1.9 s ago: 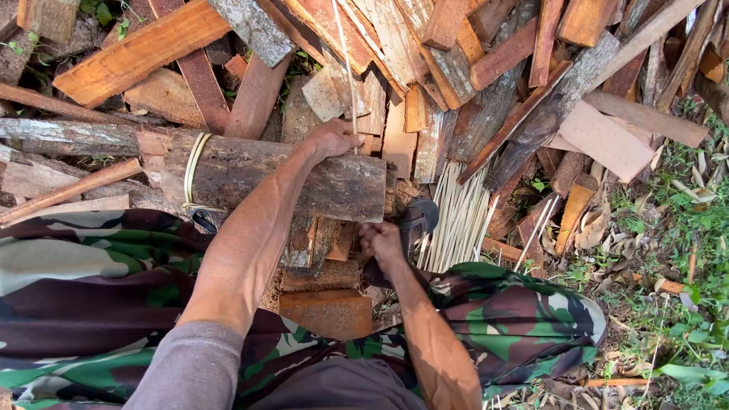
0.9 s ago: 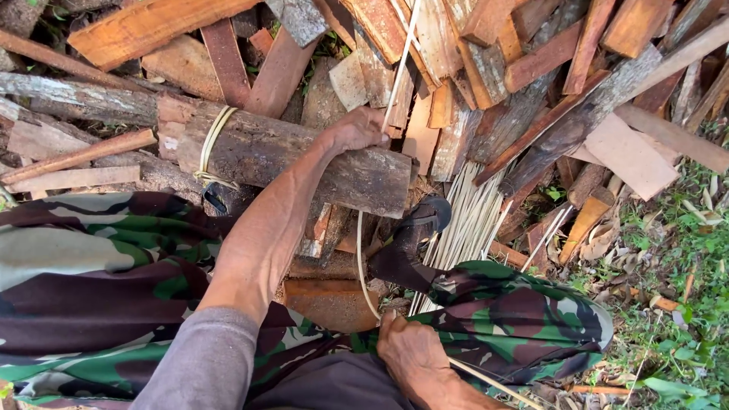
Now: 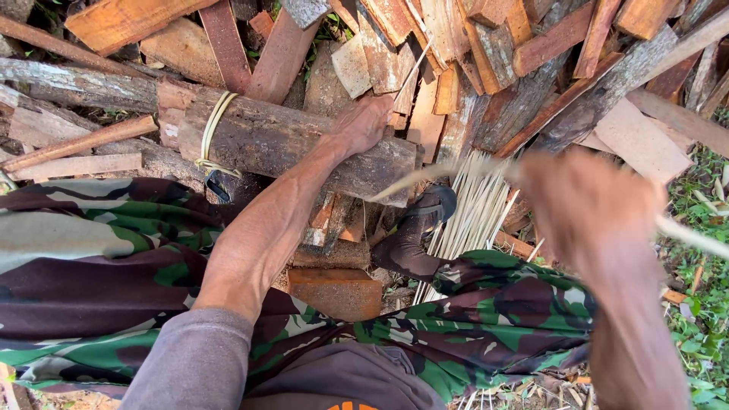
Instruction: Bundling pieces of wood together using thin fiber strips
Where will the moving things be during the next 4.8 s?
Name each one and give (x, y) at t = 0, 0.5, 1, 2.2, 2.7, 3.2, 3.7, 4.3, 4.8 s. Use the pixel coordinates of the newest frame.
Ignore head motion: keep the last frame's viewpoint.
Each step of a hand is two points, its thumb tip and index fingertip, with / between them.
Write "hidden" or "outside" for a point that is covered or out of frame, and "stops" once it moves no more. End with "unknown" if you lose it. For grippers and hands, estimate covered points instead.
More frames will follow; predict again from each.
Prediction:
bundle of bark-covered wood slabs: (287, 145) (288, 140) (292, 140) (278, 140) (278, 134) (282, 125) (292, 124) (293, 127) (280, 130)
thin pale fiber strip: (427, 173) (383, 153) (377, 175) (376, 161) (375, 154) (375, 166) (378, 167) (384, 154) (382, 158)
left hand: (382, 113)/(381, 120) (386, 155)/(382, 123) (390, 153)/(391, 119) (385, 134)/(381, 147) (386, 126)/(386, 132) (380, 92)/(390, 109) (388, 91)/(392, 108) (408, 98)/(401, 115) (367, 151)/(380, 151)
right hand: (517, 174)/(547, 210) (416, 106)/(420, 113) (376, 207)/(374, 213) (396, 158)/(406, 130) (392, 154)/(375, 169) (418, 139)/(394, 141) (398, 140)/(381, 154) (383, 135)/(379, 141) (382, 140)/(377, 147)

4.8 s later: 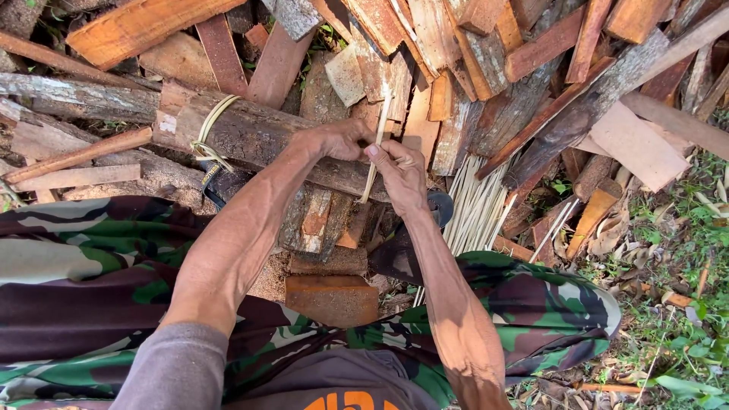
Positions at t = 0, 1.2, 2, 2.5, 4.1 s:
bundle of bark-covered wood slabs: (273, 139) (284, 143) (283, 152) (281, 150) (278, 141)
thin pale fiber strip: (374, 165) (372, 173) (371, 159) (379, 152) (367, 129)
left hand: (359, 158)/(372, 159) (383, 161)/(376, 137) (371, 168)/(377, 141) (378, 171)/(373, 135) (371, 164)/(371, 159)
right hand: (372, 147)/(368, 154) (414, 263)/(397, 258) (472, 56)/(511, 16) (411, 84)/(398, 76) outside

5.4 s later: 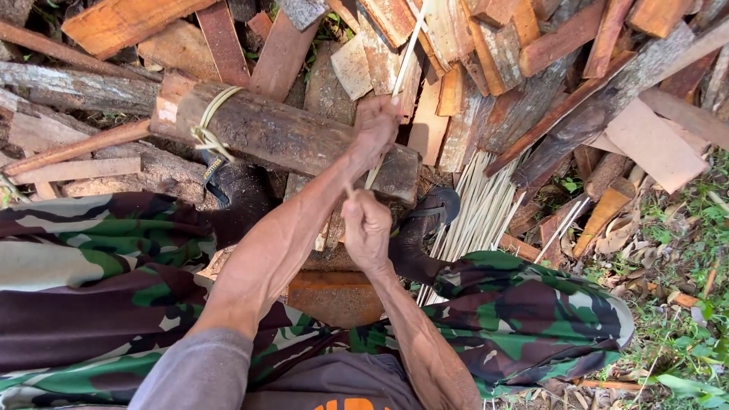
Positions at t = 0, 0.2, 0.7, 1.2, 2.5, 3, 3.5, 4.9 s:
thin pale fiber strip: (375, 171) (374, 167) (373, 164) (378, 157) (385, 160) (391, 165) (399, 154) (384, 198)
left hand: (394, 99)/(401, 113) (395, 95)/(392, 103) (395, 84)/(398, 95) (378, 162)/(386, 146) (370, 174)/(387, 168) (374, 176)/(390, 168) (371, 175)/(386, 168) (368, 174)/(383, 170)
right hand: (354, 198)/(344, 217) (350, 182)/(348, 204) (336, 198)/(338, 217) (320, 218)/(334, 211) (404, 155)/(385, 135) (427, 154)/(437, 160) (426, 139)/(429, 143) (407, 231)/(404, 237)

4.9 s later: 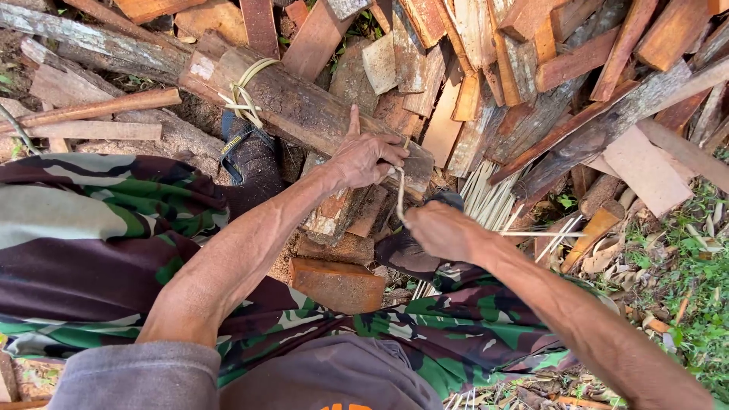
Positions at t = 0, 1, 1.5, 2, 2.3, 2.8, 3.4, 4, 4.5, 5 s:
bundle of bark-covered wood slabs: (310, 116) (317, 109) (317, 119) (330, 131) (331, 130) (322, 133) (322, 132) (321, 131) (323, 130) (316, 127)
thin pale fiber strip: (401, 191) (421, 173) (405, 170) (437, 153) (455, 156) (442, 127) (447, 120) (446, 132) (445, 140) (432, 152)
left hand: (388, 167)/(402, 165) (412, 149)/(407, 153) (381, 154)/(368, 119) (431, 145)/(446, 142) (439, 164)/(445, 143) (450, 136)/(439, 134) (444, 134)/(438, 135) (433, 131)/(449, 123) (423, 152)/(453, 135) (419, 160)/(445, 148)
right hand: (421, 226)/(417, 232) (434, 197)/(427, 205) (414, 200)/(407, 209) (435, 164)/(434, 161) (504, 212)/(501, 170) (472, 167)/(468, 180) (431, 136)/(431, 133) (395, 154)/(397, 140) (378, 155)/(389, 147) (384, 157)/(396, 151)

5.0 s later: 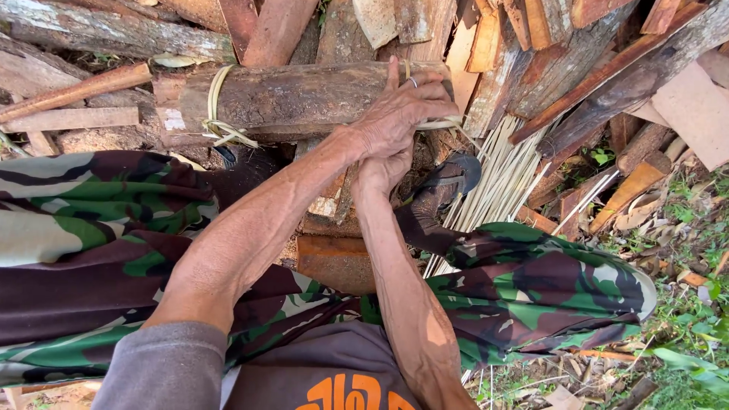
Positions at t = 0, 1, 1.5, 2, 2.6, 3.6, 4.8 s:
thin pale fiber strip: (439, 123) (400, 136) (423, 114) (421, 104) (422, 88) (404, 117) (411, 115)
left hand: (424, 132)/(453, 118) (398, 107)/(434, 111) (413, 122)/(434, 102) (403, 108)/(429, 89) (412, 90)/(438, 71) (398, 98)/(443, 88) (405, 96)/(432, 84)
right hand: (385, 130)/(398, 123) (390, 199)/(386, 202) (470, 115)/(468, 110) (468, 97)/(463, 96) (437, 90)/(441, 86) (420, 142)/(413, 141) (374, 129)/(369, 135)

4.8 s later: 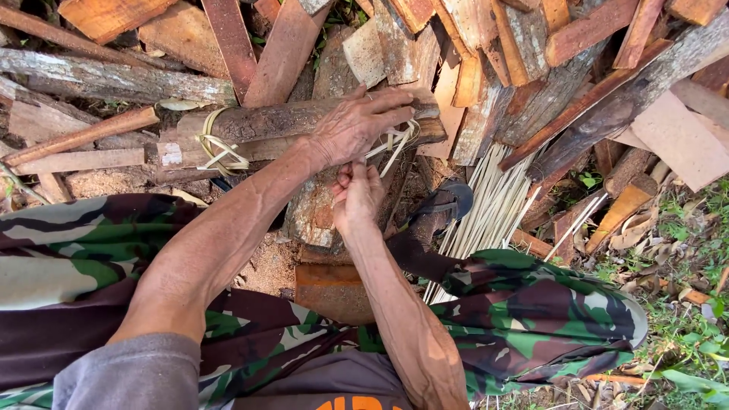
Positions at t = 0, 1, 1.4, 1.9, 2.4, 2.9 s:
thin pale fiber strip: (395, 141) (391, 153) (400, 151) (395, 148) (391, 153) (378, 167)
left hand: (389, 124)/(413, 112) (362, 126)/(415, 125) (401, 156)/(422, 130) (391, 168)/(412, 112) (373, 156)/(409, 121) (363, 166)/(396, 127)
right hand: (362, 156)/(357, 161) (370, 176)/(363, 192) (373, 176)/(369, 175) (374, 177)/(371, 180) (361, 196)/(370, 214) (407, 198)/(405, 200)

